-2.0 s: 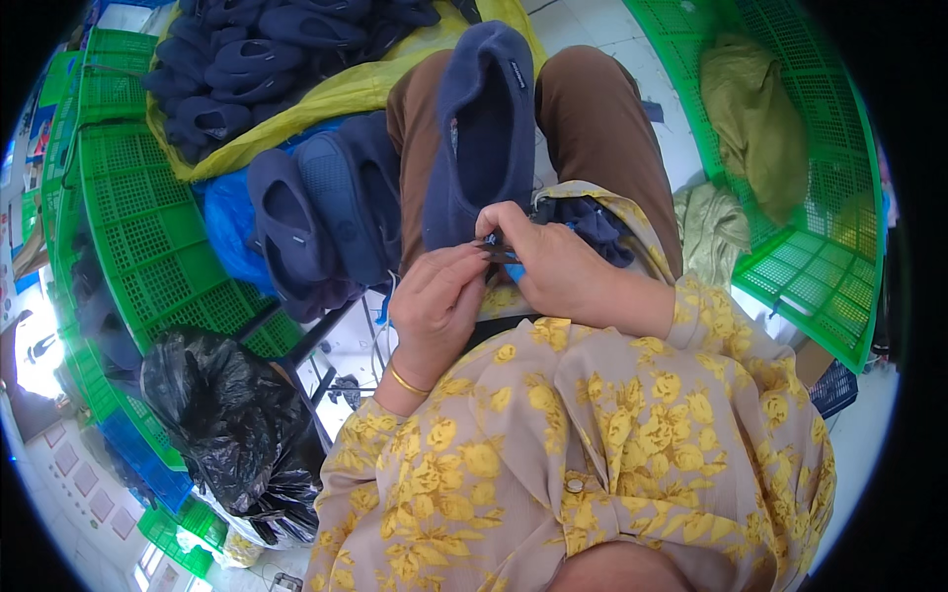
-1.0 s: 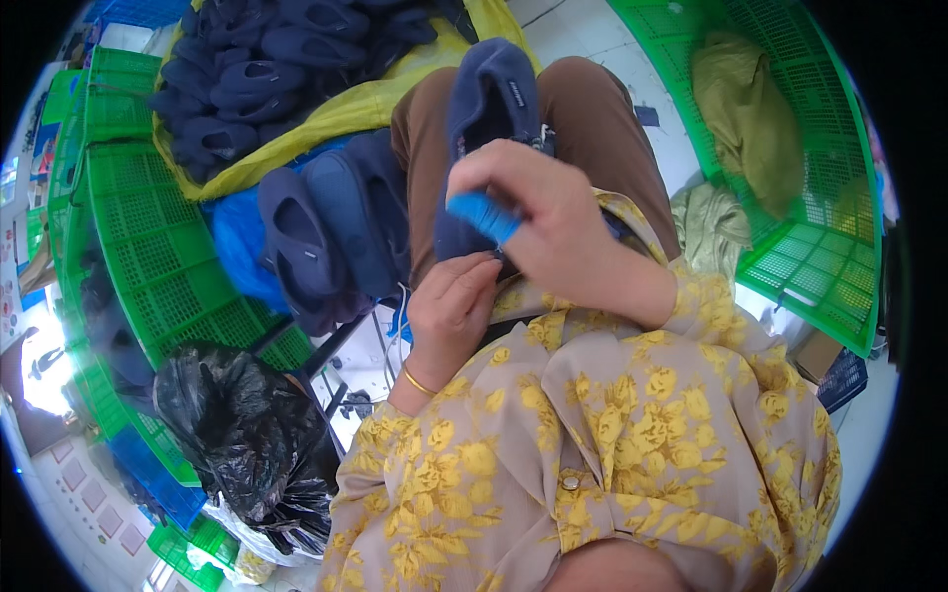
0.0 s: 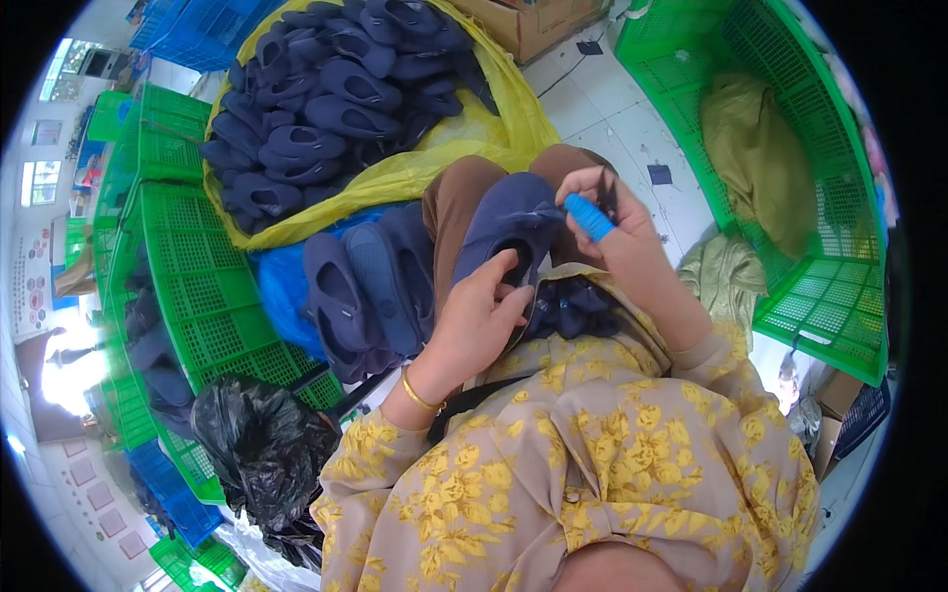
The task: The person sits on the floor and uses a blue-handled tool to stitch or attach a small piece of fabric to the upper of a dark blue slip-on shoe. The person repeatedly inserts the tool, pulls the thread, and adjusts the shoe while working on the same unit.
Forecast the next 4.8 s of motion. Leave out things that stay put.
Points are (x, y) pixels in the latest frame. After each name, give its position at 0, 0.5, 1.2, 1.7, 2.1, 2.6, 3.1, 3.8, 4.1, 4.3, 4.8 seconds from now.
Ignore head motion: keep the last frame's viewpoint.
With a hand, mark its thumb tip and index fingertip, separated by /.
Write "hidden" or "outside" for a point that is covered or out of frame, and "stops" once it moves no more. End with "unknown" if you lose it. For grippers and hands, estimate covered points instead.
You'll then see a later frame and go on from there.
dark blue slip-on shoe with bow: (499, 255) (501, 274) (501, 274) (501, 274) (501, 274) (501, 274) (507, 272) (524, 278) stops
black thread snips: (606, 195) (608, 217) (652, 217) (690, 222) (677, 242) (675, 250) (678, 255) (692, 236) (628, 255) (657, 208) (635, 243)
left hand: (521, 287)/(518, 261) (443, 249)/(445, 243) (413, 224)/(422, 224) (408, 230)/(394, 229) (411, 187)/(403, 177) (490, 217)/(489, 217) (508, 225)/(505, 220) (528, 226)/(523, 222) (520, 206)/(524, 211) stops
right hand: (568, 207)/(560, 203) (579, 223)/(573, 220) (625, 219)/(618, 213) (665, 217)/(659, 214) (655, 241)/(649, 239) (653, 252)/(648, 248) (662, 255)/(656, 253) (669, 242)/(667, 227) (591, 259)/(597, 266) (612, 203)/(614, 215) (593, 235)/(609, 256)

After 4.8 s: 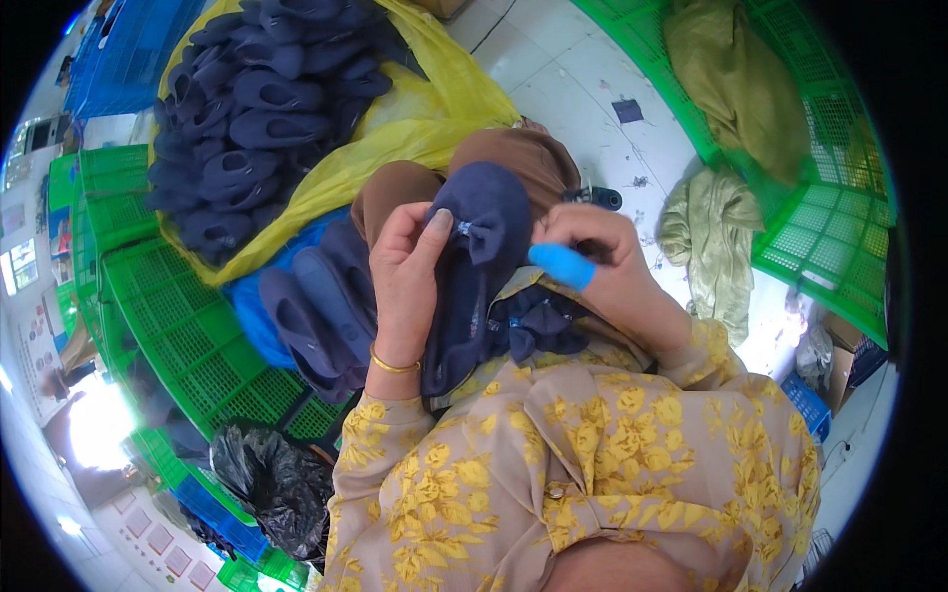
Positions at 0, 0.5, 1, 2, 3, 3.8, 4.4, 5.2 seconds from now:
black thread snips: (590, 247) (607, 214) (642, 197) (539, 241) (537, 244) (514, 236) (494, 224) hidden
sewing needle with dark thread: hidden (527, 211) (512, 221) (488, 237) (488, 236) (488, 229) hidden hidden
left hand: (445, 213)/(452, 212) (447, 211)/(451, 215) (469, 235)/(449, 213) (457, 222)/(464, 218) (460, 221)/(471, 221) (461, 223)/(473, 221) (464, 226)/(478, 216) (467, 215)/(469, 220)
right hand: (533, 249)/(559, 266) (552, 226)/(593, 246) (630, 197)/(631, 191) (522, 251)/(510, 245) (520, 254)/(505, 243) (513, 246)/(503, 221) (494, 235)/(484, 215) unknown

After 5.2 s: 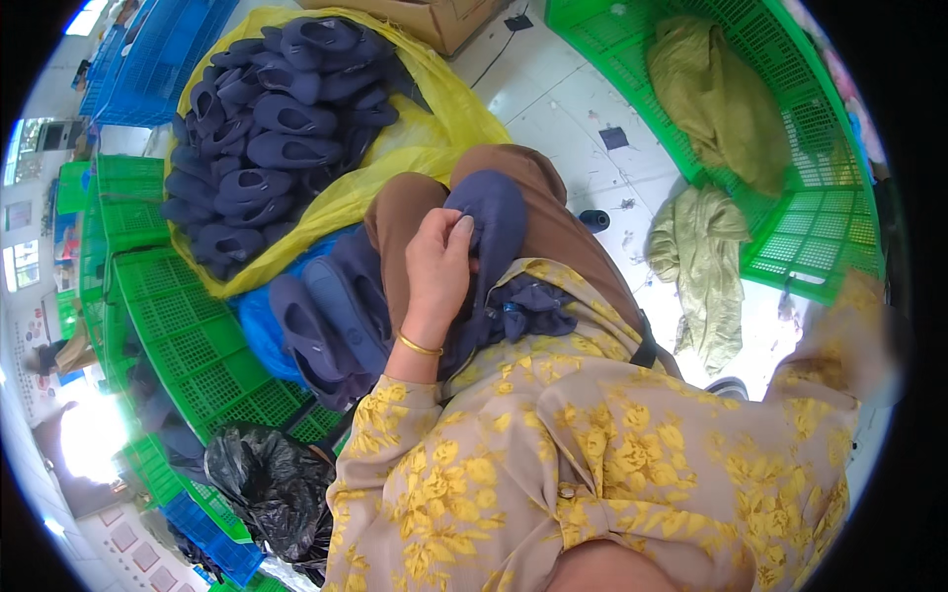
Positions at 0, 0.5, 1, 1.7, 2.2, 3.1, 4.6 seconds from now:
black thread snips: hidden hidden hidden (509, 222) (636, 182) (743, 227) (529, 228)
left hand: (466, 218)/(468, 224) (486, 223)/(473, 228) (470, 239)/(472, 242) (467, 236)/(472, 237) (433, 239)/(443, 237) (470, 225)/(440, 231) (484, 267)/(484, 265)

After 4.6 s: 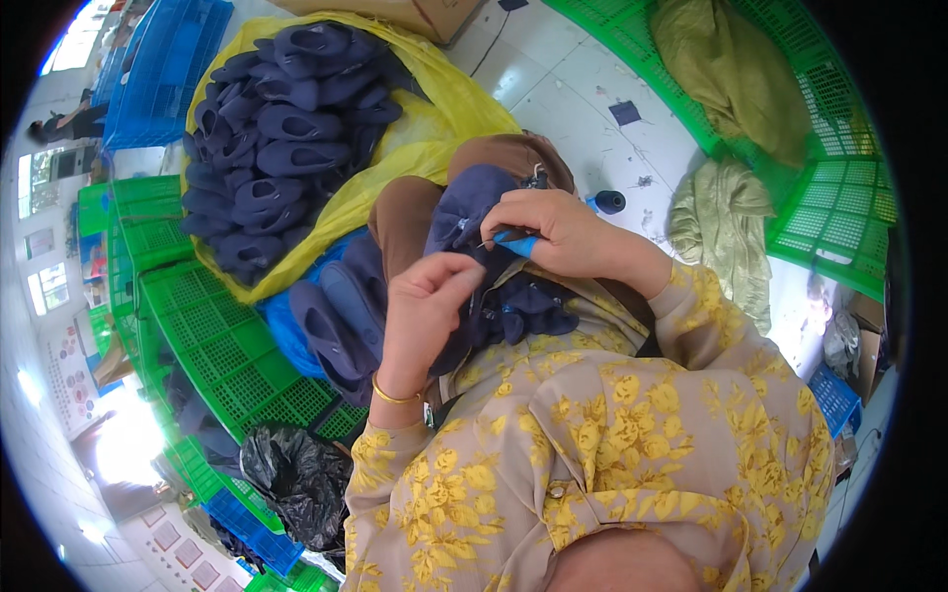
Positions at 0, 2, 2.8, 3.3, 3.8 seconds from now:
black thread snips: (518, 226) (851, 169) (494, 224) (503, 212) (526, 222)
left hand: (475, 270)/(476, 267) (468, 225)/(464, 222) (460, 224)/(466, 229) (444, 223)/(451, 227) (439, 253)/(418, 228)
right hand: (521, 243)/(493, 239) (845, 141)/(838, 115) (519, 245)/(509, 227) (520, 230)/(521, 211) (522, 231)/(504, 213)

